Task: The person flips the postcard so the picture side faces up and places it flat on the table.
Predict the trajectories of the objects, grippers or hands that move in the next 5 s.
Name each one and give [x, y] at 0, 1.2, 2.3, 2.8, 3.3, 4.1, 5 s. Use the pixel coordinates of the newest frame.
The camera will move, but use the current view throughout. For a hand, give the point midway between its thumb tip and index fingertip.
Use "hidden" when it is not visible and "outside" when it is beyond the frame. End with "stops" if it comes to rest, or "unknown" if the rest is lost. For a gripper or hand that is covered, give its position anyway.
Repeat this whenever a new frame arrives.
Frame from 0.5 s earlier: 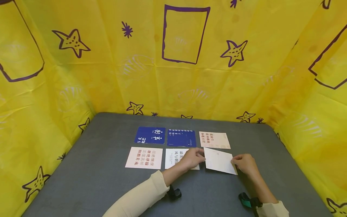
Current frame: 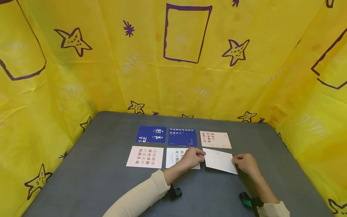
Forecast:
red postcard with white back: [220, 161] [222, 153] [220, 154] [220, 155] [220, 156] [221, 158] [221, 159]
right hand: [233, 162] [234, 157] [236, 155] [236, 156] [236, 157] [237, 159] [237, 162]

